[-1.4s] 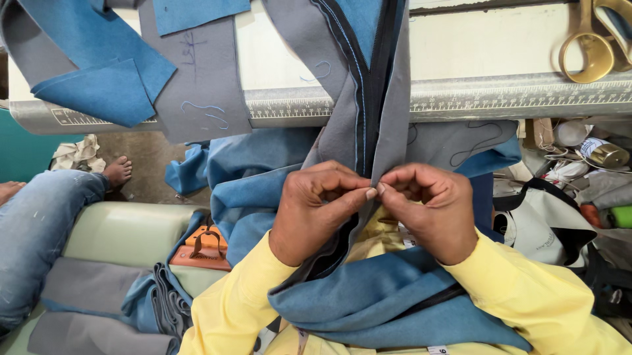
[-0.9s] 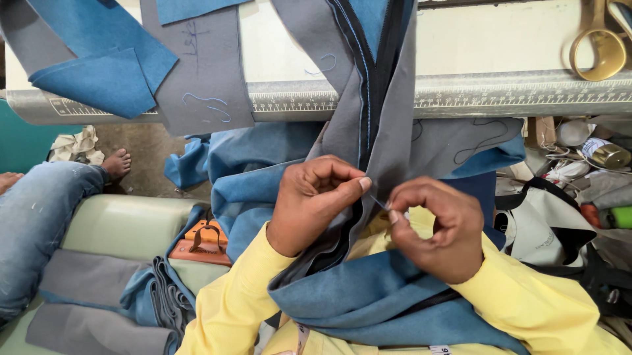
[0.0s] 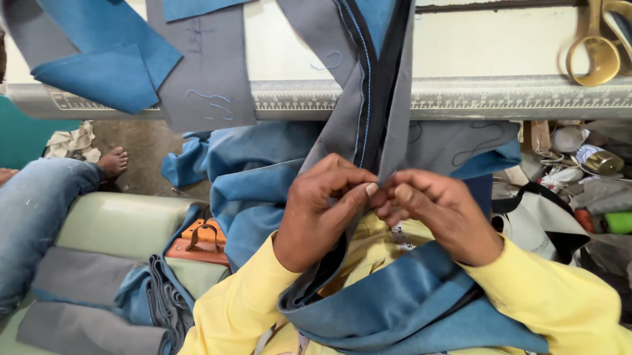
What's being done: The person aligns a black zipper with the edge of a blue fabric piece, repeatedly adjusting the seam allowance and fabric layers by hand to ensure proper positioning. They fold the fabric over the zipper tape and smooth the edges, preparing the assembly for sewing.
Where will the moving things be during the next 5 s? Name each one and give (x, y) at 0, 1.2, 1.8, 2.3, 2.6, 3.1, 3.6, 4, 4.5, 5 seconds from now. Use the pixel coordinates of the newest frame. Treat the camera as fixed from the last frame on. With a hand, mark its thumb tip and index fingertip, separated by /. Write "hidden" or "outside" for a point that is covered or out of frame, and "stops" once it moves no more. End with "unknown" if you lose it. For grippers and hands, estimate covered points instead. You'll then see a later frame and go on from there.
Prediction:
blue and grey fabric strip with black zipper: (367, 150) (362, 135) (351, 151) (356, 158) (355, 157) (357, 155) (357, 164) (359, 164) (363, 162) (352, 160)
left hand: (366, 190)/(369, 181) (361, 177)/(353, 170) (341, 186)/(318, 164) (344, 199)/(342, 189) (347, 199)/(343, 196) (350, 198)/(353, 198) (311, 234)/(306, 218) (351, 223)/(346, 219) (352, 225)/(349, 229) (367, 242)/(337, 200)
right hand: (406, 196)/(387, 199) (384, 201)/(395, 173) (379, 186)/(374, 183) (368, 195)/(365, 192) (369, 199)/(367, 193) (371, 191)/(368, 191) (371, 194)/(368, 191) (371, 193)/(372, 194) (370, 194)/(372, 195) (366, 192)/(369, 190)

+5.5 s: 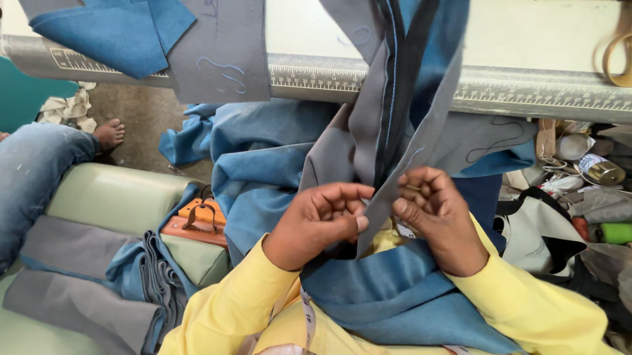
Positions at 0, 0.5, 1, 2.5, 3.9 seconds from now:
left hand: (362, 223)/(374, 196) (371, 209)/(378, 204) (375, 217)/(384, 210) (376, 215)/(380, 210) (370, 197)/(368, 197)
right hand: (403, 206)/(409, 182) (402, 211)/(396, 187) (395, 186)/(397, 183) (391, 217)/(393, 214) (397, 238)/(392, 232)

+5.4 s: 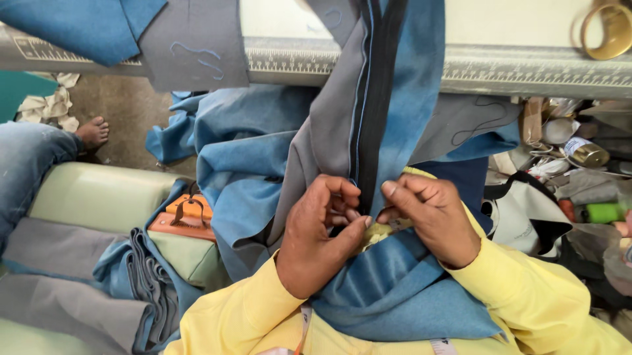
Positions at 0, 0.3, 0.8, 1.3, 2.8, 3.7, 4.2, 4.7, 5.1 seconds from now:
blue and grey fabric strip with black zipper: (370, 153) (381, 149) (374, 142) (362, 142) (360, 148) (361, 145) (361, 151) (355, 155) (384, 143)
left hand: (370, 223)/(355, 190) (366, 230)/(334, 190) (361, 215)/(349, 196) (345, 204)/(339, 194) (321, 207)/(319, 191) (329, 205)/(337, 174) (325, 241)/(325, 235) (304, 242)/(303, 240) (208, 216)/(202, 195)
right hand: (391, 190)/(390, 209) (414, 156)/(391, 170) (403, 152)/(380, 161) (366, 183)/(393, 190) (368, 176)/(375, 173) (368, 177)/(372, 171) (366, 180)/(370, 170) (347, 197)/(347, 188) (390, 170)/(388, 161)

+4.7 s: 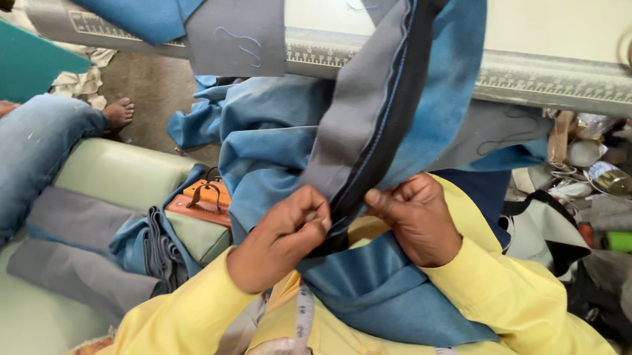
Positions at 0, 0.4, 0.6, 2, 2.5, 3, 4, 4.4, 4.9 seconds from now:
blue and grey fabric strip with black zipper: (381, 153) (411, 144) (404, 142) (412, 139) (393, 136) (385, 133) (381, 132) (370, 130) (378, 132)
left hand: (321, 234)/(321, 232) (238, 196)/(235, 174) (368, 230)/(360, 195) (390, 179)/(387, 172) (354, 156)/(342, 132) (363, 186)/(363, 168) (370, 188)/(372, 179) (347, 161)/(345, 163) (370, 181)/(370, 175)
right hand: (368, 194)/(369, 185) (414, 171)/(413, 162) (409, 168)/(408, 167) (412, 180)/(410, 192) (426, 184)/(416, 170) (414, 151)/(406, 142) (390, 183)/(385, 178) (402, 197)/(403, 192) (391, 174)/(387, 171)

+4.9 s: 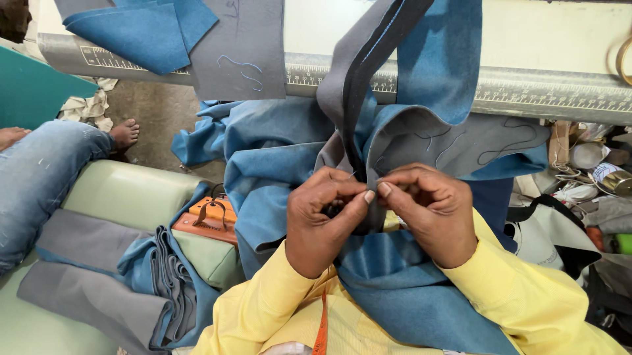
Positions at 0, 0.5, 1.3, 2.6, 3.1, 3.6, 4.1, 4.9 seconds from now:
blue and grey fabric strip with black zipper: (371, 150) (372, 145) (376, 147) (396, 104) (395, 93) (414, 53) (412, 33) (398, 46)
left hand: (366, 197)/(366, 192) (362, 174)/(360, 173) (368, 175)/(365, 175) (402, 146)/(409, 125) (384, 124)/(387, 108) (395, 70)/(387, 53) (400, 38)/(407, 4) (388, 84)/(387, 51)
right hand: (386, 189)/(383, 186) (393, 193)/(391, 195) (396, 217)/(386, 216) (396, 164)/(399, 163) (434, 129)/(409, 134) (443, 82)/(446, 88) (400, 109)/(407, 74) (408, 109)/(395, 116)

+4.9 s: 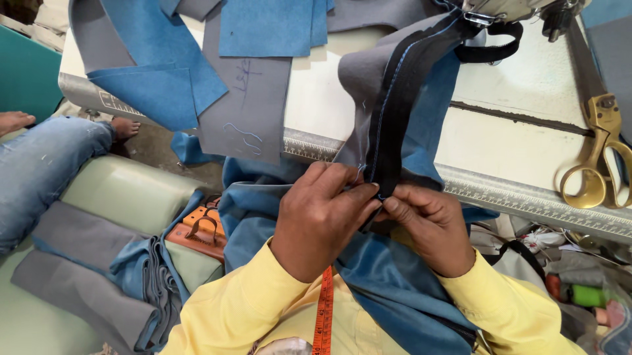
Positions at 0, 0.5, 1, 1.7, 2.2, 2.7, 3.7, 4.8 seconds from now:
blue and grey fabric strip with black zipper: (387, 158) (388, 162) (379, 160) (369, 208) (377, 158) (383, 175) (343, 214) (371, 215)
left hand: (371, 206)/(373, 183) (367, 210)/(367, 202) (357, 223)/(353, 214) (341, 267)/(343, 269) (326, 245)/(318, 217) (353, 233)/(327, 181) (310, 206)/(333, 163) (341, 275)/(343, 238)
right hand: (391, 203)/(380, 204) (392, 188)/(384, 204) (384, 192)/(377, 203) (371, 230)/(366, 245) (379, 180)/(374, 189) (402, 180)/(394, 183) (351, 297)/(351, 298) (374, 260)/(369, 233)

